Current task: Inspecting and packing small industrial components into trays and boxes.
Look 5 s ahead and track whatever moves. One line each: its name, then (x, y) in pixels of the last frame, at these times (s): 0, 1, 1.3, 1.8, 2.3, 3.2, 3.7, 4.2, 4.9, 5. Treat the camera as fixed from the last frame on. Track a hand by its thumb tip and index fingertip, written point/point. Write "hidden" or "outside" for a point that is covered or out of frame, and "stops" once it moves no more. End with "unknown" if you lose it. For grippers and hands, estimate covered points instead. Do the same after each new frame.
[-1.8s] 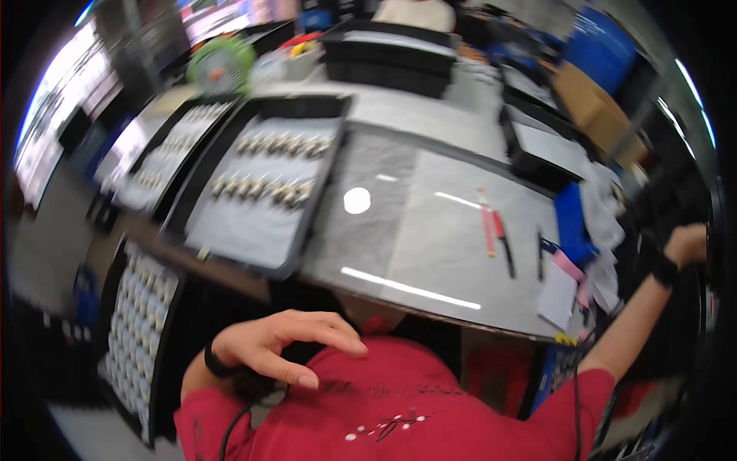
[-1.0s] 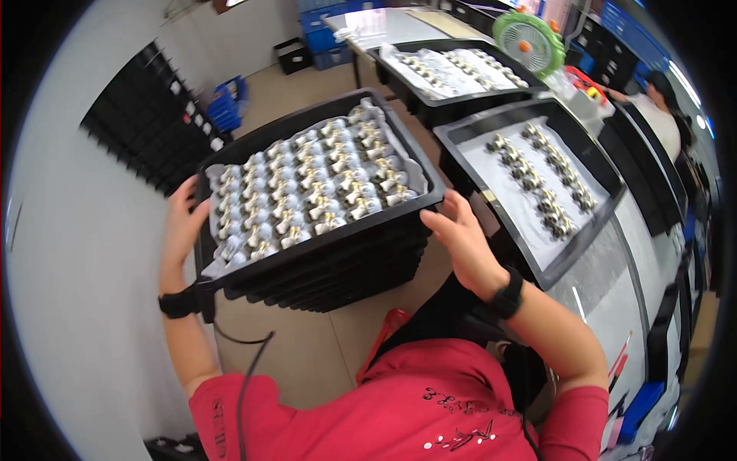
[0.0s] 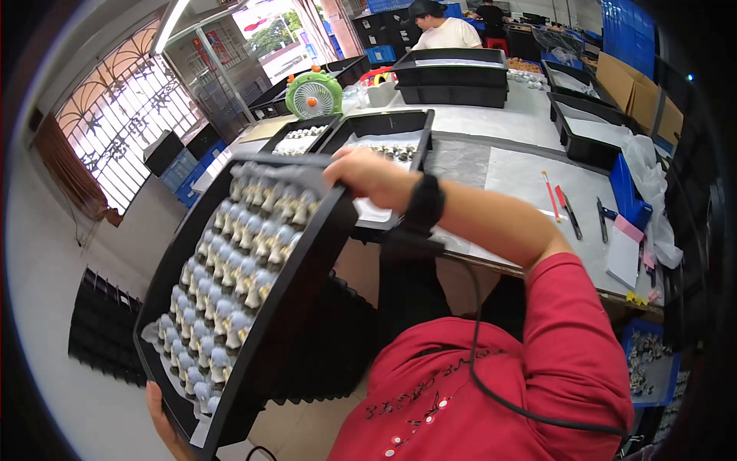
black tray full of figurines: (236, 288) (490, 217) (480, 215) stops
black tray with two rows of figurines: (386, 156) (386, 156) (386, 156) (386, 156) (360, 172) (362, 183) stops
small white-haired figurine: hidden hidden hidden hidden (476, 148) (476, 148) (475, 147) (440, 145) (446, 161) (445, 159)
left hand: (153, 380)/(168, 360) (424, 270)/(429, 270) (440, 283)/(453, 293) (427, 284)/(447, 266) (367, 252)/(368, 217) (346, 168)/(385, 166) (447, 166)/(455, 167) (428, 143)/(438, 143) (437, 152)/(443, 149) (436, 151)/(442, 148)
right hand: (323, 181)/(327, 173) (568, 142)/(571, 137) (554, 147)/(555, 143) (549, 177)/(550, 148) (553, 179)/(556, 155) (478, 143)/(477, 135) (473, 155)/(473, 141) (445, 152)/(441, 134) (451, 182)/(440, 144) (450, 182)/(440, 145)

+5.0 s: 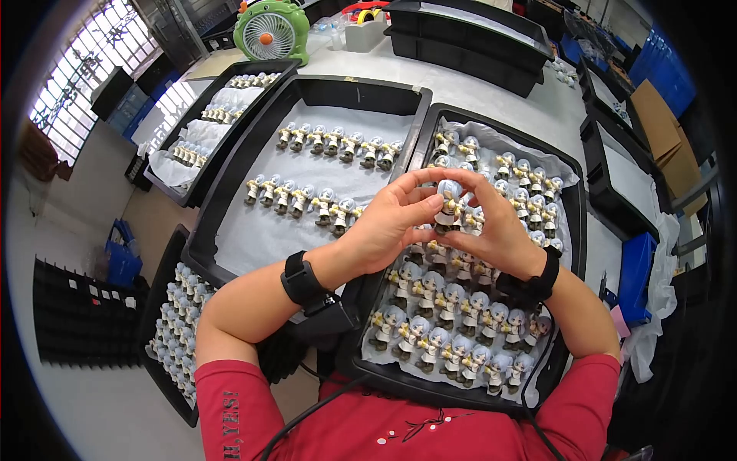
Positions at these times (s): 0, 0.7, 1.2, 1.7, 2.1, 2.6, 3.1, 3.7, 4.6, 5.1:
small white-haired figurine: (449, 204) (448, 208) (448, 211) (444, 209) (440, 211) (435, 218) (443, 221) (440, 229) (450, 218) (446, 218)
left hand: (442, 195)/(449, 175) (446, 203)/(452, 183) (451, 208)/(452, 188) (446, 208)/(446, 189) (445, 210)/(441, 186) (212, 242)/(212, 206) (219, 290)/(233, 281) (248, 272)/(268, 262) (259, 271)/(274, 262) (263, 274)/(274, 262)
right hand: (447, 237)/(447, 175) (447, 238)/(445, 179) (447, 243)/(446, 183) (442, 242)/(442, 185) (441, 242)/(441, 188) (436, 249)/(436, 190) (445, 251)/(444, 196) (444, 259)/(438, 207) (451, 246)/(450, 194) (450, 246)/(444, 192)

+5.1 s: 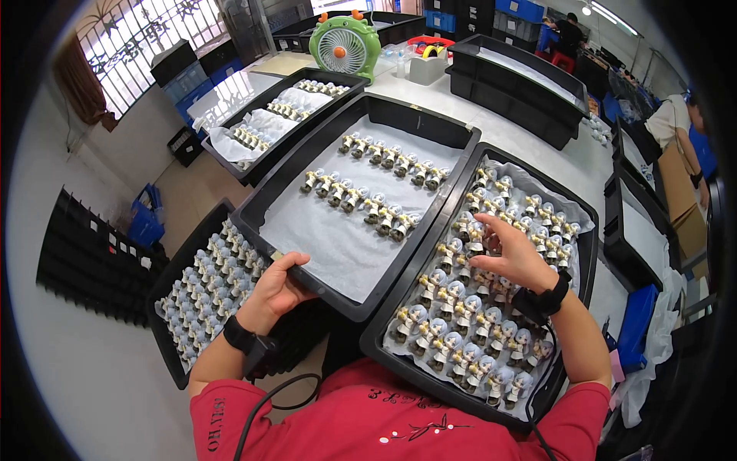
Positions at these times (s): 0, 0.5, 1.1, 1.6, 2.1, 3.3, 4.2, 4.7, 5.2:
black tray with two rows of figurines: (360, 199) (371, 194) (368, 180) (363, 179) (371, 151) (499, 94) (525, 99) (530, 94) (541, 84)
left hand: (307, 253)/(316, 248) (302, 252)/(315, 242) (291, 245)/(305, 233) (287, 243)/(301, 233) (277, 221)/(294, 211) (447, 110)/(453, 110) (482, 115)/(482, 114) (516, 120)/(505, 110) (540, 89)/(529, 100)

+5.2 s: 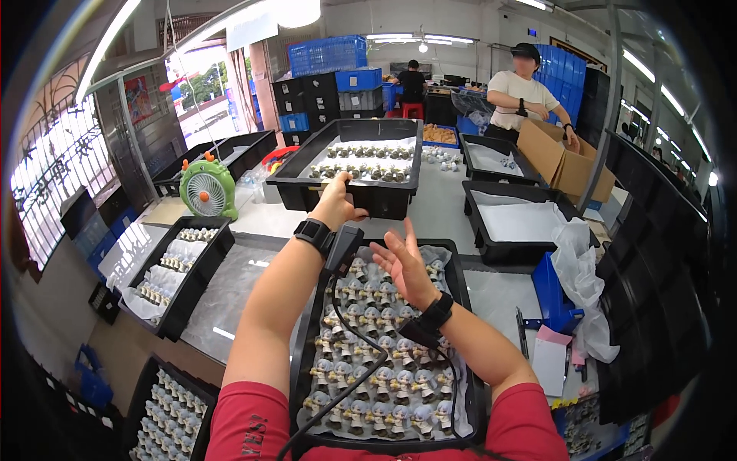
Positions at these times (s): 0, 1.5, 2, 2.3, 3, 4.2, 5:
black tray with two rows of figurines: (355, 165) (362, 155) (380, 155) (501, 164) stops
empty black tray: (645, 288) (645, 288) (645, 288) (645, 288) (645, 288) (650, 262) (442, 193)
left hand: (352, 171)/(351, 184) (360, 152)/(360, 163) (368, 154)/(360, 165) (380, 174)/(374, 182) outside (418, 283)/(426, 253) (280, 259)/(295, 241)
right hand: (390, 236)/(406, 222) (383, 241)/(393, 226) (384, 242)/(389, 228) (386, 236)/(394, 227) (514, 154)/(507, 142) (694, 217)/(698, 196) (564, 169)/(548, 165)

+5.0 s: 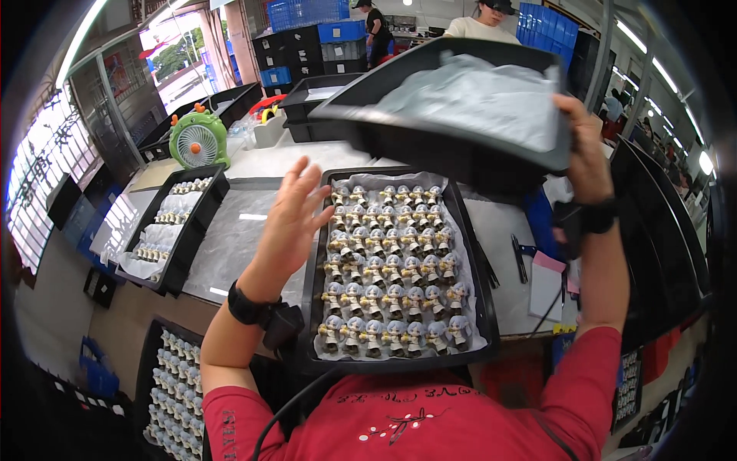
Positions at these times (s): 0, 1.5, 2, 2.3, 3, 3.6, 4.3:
empty black tray: (449, 115) (239, 260) (247, 246) stops
white tissue liner sheet: (472, 101) (235, 263) (251, 254) (251, 251) (262, 217) (286, 210) (377, 162)
left hand: (303, 169)/(311, 159) (220, 309)/(204, 281) (237, 261)/(240, 224) (245, 258)/(244, 250) (227, 209)/(227, 208) (244, 210)/(244, 206) (330, 208)/(331, 199)
right hand: (559, 98)/(545, 96) (295, 255)/(288, 247) (336, 296)/(325, 293) (341, 285)/(329, 283) (339, 295)/(327, 292) (344, 294)/(334, 293) (348, 253)/(359, 195)

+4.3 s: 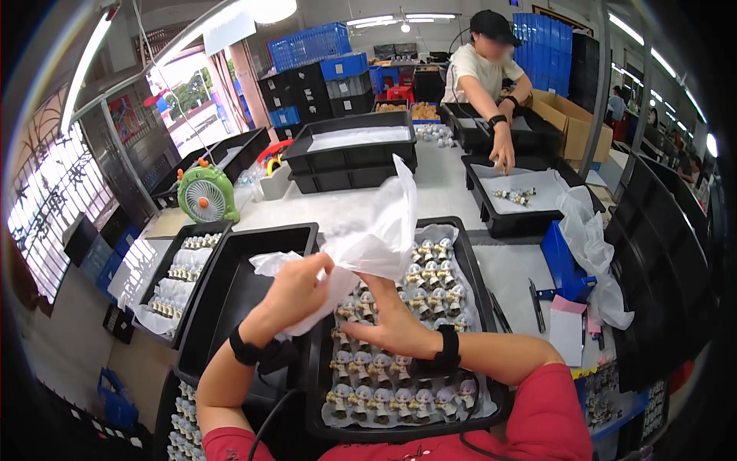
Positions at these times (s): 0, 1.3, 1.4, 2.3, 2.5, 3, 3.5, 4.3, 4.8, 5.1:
white tissue liner sheet: (363, 244) (515, 170) (570, 156) (593, 233) (589, 232) (599, 241) stops
left hand: (327, 280)/(328, 270) (278, 377)/(282, 357) (277, 377)/(279, 356) (275, 215)/(276, 177) (290, 198)/(284, 167) (294, 231)/(297, 199) (257, 414)/(257, 391) (316, 423)/(321, 405) (512, 247)/(520, 214) (513, 238)/(519, 219)
right hand: (346, 328)/(354, 268) (528, 197)/(523, 177) (577, 177)/(566, 159) (596, 253)/(595, 240) (596, 236)/(600, 223) (495, 305)/(482, 274) (495, 360)/(491, 349) (491, 434)/(489, 435) (517, 416)/(514, 416) (519, 402)/(516, 403)

